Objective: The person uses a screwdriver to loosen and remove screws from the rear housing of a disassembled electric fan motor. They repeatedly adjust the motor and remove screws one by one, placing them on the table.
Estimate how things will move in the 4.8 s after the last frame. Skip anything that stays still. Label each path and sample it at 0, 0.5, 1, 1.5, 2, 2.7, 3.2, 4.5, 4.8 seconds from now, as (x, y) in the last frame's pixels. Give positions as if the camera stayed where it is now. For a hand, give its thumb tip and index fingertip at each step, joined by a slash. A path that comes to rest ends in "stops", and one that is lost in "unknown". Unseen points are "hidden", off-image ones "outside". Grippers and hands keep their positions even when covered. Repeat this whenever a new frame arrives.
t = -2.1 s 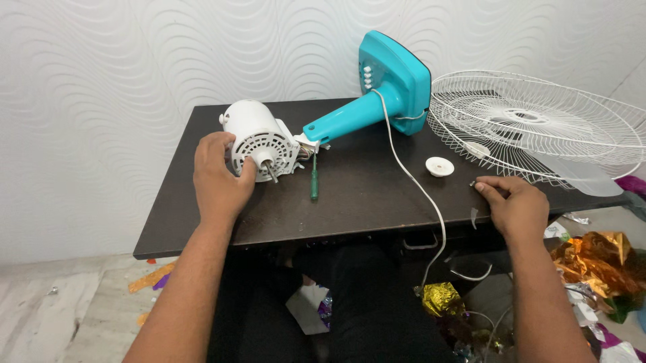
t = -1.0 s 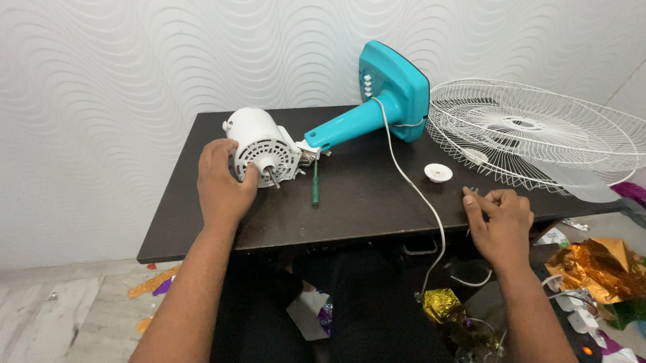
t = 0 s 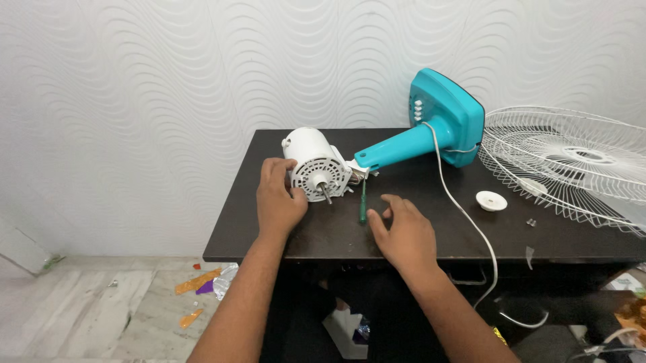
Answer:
green-handled screwdriver: (363, 203) (354, 225) (328, 208) (336, 212) stops
left hand: (294, 189)/(294, 164) (298, 169)/(286, 165) (299, 166)/(290, 185) (307, 170)/(294, 188) (308, 171)/(297, 189) stops
right hand: (371, 214)/(385, 198) (358, 234)/(368, 234) (334, 208)/(336, 222) (338, 205)/(343, 215) (346, 202)/(346, 206) (347, 203)/(343, 202) (351, 205)/(347, 206) (347, 208)/(347, 207) (346, 208)/(348, 206)

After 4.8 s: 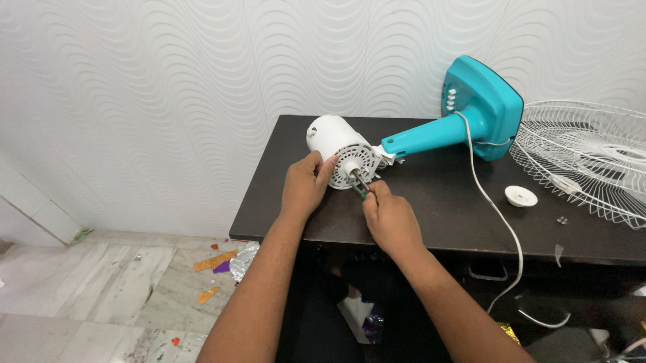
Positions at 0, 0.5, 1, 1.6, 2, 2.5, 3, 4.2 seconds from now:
right hand: (369, 194)/(371, 193) (364, 195)/(371, 201) (361, 198)/(369, 199) (360, 211)/(373, 188) (366, 196)/(371, 202) (372, 190)/(367, 205) (372, 190)/(366, 205) (367, 197)/(376, 200)

